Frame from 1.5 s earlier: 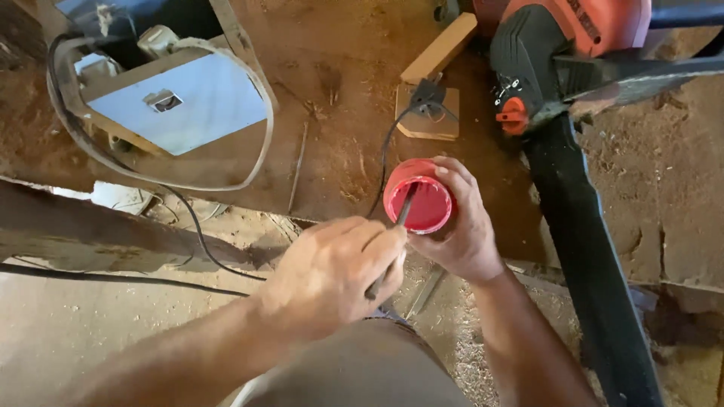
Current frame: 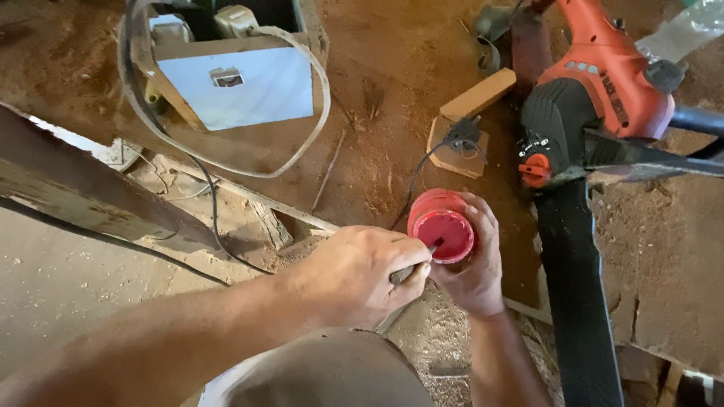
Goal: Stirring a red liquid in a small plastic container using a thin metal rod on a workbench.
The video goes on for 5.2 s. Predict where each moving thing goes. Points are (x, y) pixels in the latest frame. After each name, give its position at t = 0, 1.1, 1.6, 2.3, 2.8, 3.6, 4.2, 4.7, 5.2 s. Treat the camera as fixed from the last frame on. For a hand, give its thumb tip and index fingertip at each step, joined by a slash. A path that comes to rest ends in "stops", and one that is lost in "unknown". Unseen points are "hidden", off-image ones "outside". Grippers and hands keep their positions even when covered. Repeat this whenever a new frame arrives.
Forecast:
red plastic jar: (441, 227) (442, 228) (454, 231) (470, 241) (467, 238) (460, 234) (461, 233) stops
thin metal rod: (412, 266) (423, 262) (452, 276) (466, 276) (469, 275) (455, 273) (456, 269) (466, 263) (463, 279)
left hand: (426, 270)/(408, 280) (435, 266)/(414, 276) (458, 284)/(453, 286) (469, 285)/(473, 278) (469, 284)/(471, 278) (454, 280)/(462, 273) (459, 267)/(446, 282) (475, 268)/(479, 265) (467, 282)/(467, 283)
right hand: (417, 248)/(466, 207) (423, 248)/(469, 213) (422, 257)/(475, 213) (433, 260)/(494, 226) (430, 260)/(492, 218) (426, 255)/(483, 216) (428, 252)/(483, 217) (436, 255)/(489, 217) (429, 257)/(492, 219)

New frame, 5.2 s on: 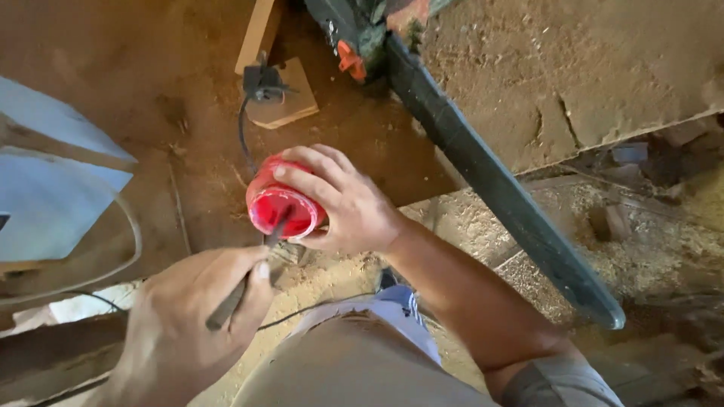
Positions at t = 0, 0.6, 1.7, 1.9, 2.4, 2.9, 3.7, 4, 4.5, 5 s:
red plastic jar: (285, 199) (279, 198) (280, 198) (279, 197) (277, 198) (268, 200) (275, 194) (279, 195) stops
thin metal rod: (252, 267) (226, 261) (236, 267) (237, 268) (226, 270) (210, 269) (236, 273) (229, 265) (240, 268) (244, 271)
left hand: (258, 268)/(264, 265) (233, 264)/(237, 253) (244, 270)/(251, 252) (241, 270)/(249, 265) (231, 277)/(244, 264) (217, 276)/(221, 270) (248, 280)/(222, 310) (232, 264)/(222, 289) (249, 272)/(244, 284) (250, 279)/(248, 275)
right hand: (281, 237)/(277, 171) (274, 239)/(272, 169) (275, 233)/(272, 168) (276, 237)/(270, 165) (277, 233)/(270, 167) (270, 240)/(261, 171) (279, 231)/(269, 164) stops

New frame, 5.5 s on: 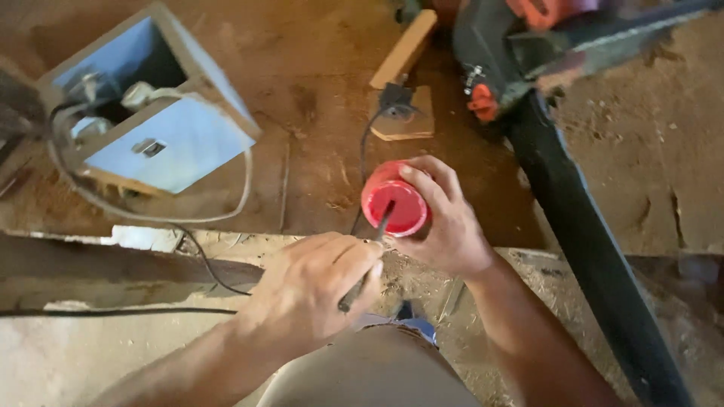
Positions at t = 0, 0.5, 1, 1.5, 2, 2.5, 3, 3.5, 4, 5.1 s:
red plastic jar: (395, 200) (377, 205) (371, 211) (358, 209) (369, 206) (379, 205) (368, 207) stops
thin metal rod: (369, 253) (325, 266) (271, 272) (294, 254) (319, 247) (321, 248) (314, 260) (309, 251) (319, 257) (315, 252)
left hand: (370, 261)/(366, 272) (329, 280)/(327, 278) (270, 296)/(283, 274) (297, 273)/(291, 272) (322, 261)/(316, 261) (326, 256)/(310, 267) (316, 274)/(323, 267) (308, 261)/(321, 256) (320, 272)/(309, 278) (319, 269)/(319, 261)
right hand: (388, 236)/(404, 169) (370, 238)/(386, 179) (364, 240)/(382, 193) (351, 240)/(377, 188) (358, 237)/(389, 184) (379, 232)/(395, 183) (357, 245)/(384, 190) (357, 245)/(378, 192) (358, 245)/(386, 187) (364, 236)/(383, 187)

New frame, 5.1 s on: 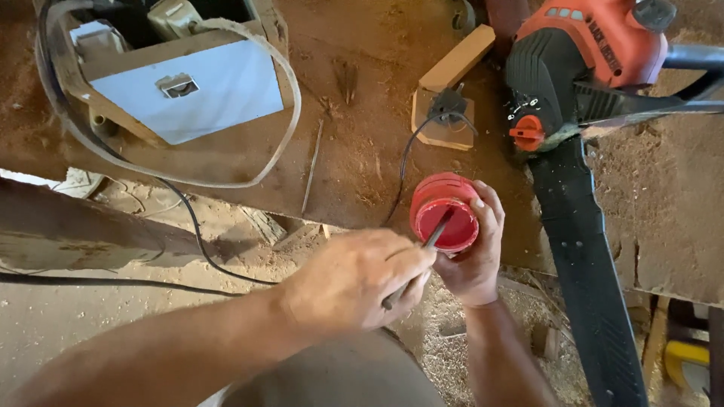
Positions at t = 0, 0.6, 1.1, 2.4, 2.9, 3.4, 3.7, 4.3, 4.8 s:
red plastic jar: (445, 214) (446, 214) (447, 215) (468, 219) (466, 219) (469, 222) stops
thin metal rod: (419, 258) (417, 254) (417, 265) (459, 276) (464, 278) (463, 284) (464, 275) (471, 286) (479, 283)
left hand: (425, 276)/(422, 268) (418, 273)/(432, 251) (422, 280)/(414, 278) (458, 289)/(467, 280) (462, 289)/(470, 282) (459, 295)/(474, 284) (451, 283)/(478, 275) (472, 296)/(476, 291) (483, 293)/(484, 285)
right hand: (423, 241)/(476, 200) (424, 241)/(476, 200) (427, 245)/(476, 201) (435, 246)/(496, 209) (430, 245)/(494, 207) (431, 244)/(496, 211) stops

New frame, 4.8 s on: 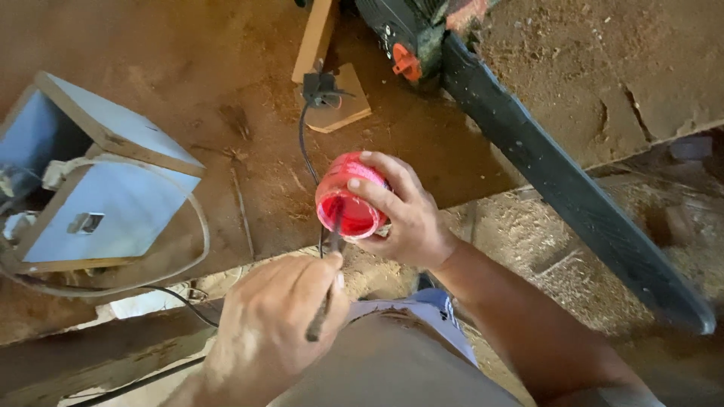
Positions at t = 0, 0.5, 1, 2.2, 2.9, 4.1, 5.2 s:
red plastic jar: (352, 196) (354, 193) (352, 192) (321, 212) (322, 212) (336, 238) outside
thin metal rod: (328, 269) (339, 263) (335, 264) (269, 288) (245, 318) (263, 340) outside
left hand: (334, 277)/(339, 267) (340, 275)/(347, 266) (331, 273)/(330, 308) (277, 299)/(265, 311) (245, 344)/(252, 321) (247, 386)/(250, 362) outside
right hand: (344, 229)/(351, 180) (347, 230)/(355, 174) (348, 231)/(353, 163) (322, 246)/(323, 184) (327, 239)/(326, 196) (332, 269)/(345, 233) outside

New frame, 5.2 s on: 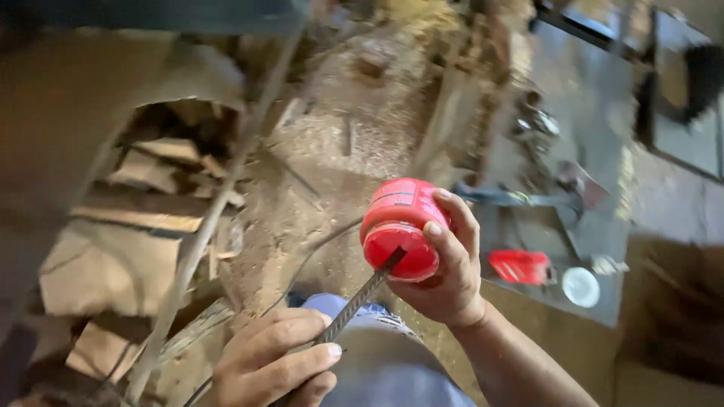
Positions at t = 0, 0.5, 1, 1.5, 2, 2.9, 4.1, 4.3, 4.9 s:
red plastic jar: (404, 230) (625, 301) outside (673, 386) (685, 349) outside outside (718, 274) outside
thin metal rod: (334, 329) (603, 372) outside outside (611, 376) (707, 308) (651, 289) (654, 298) (661, 298)
left hand: (330, 379)/(333, 354) outside/(610, 381) outside outside (591, 394)/(611, 380) (691, 329)/(723, 314) (639, 298)/(655, 289) (641, 310)/(664, 309) (645, 310)/(665, 315)
right hand: (383, 258)/(429, 228) (574, 319)/(674, 308) (658, 354)/outside (608, 381)/outside (621, 342)/outside (694, 274)/outside (664, 279)/outside (661, 282)/outside (664, 279)/outside

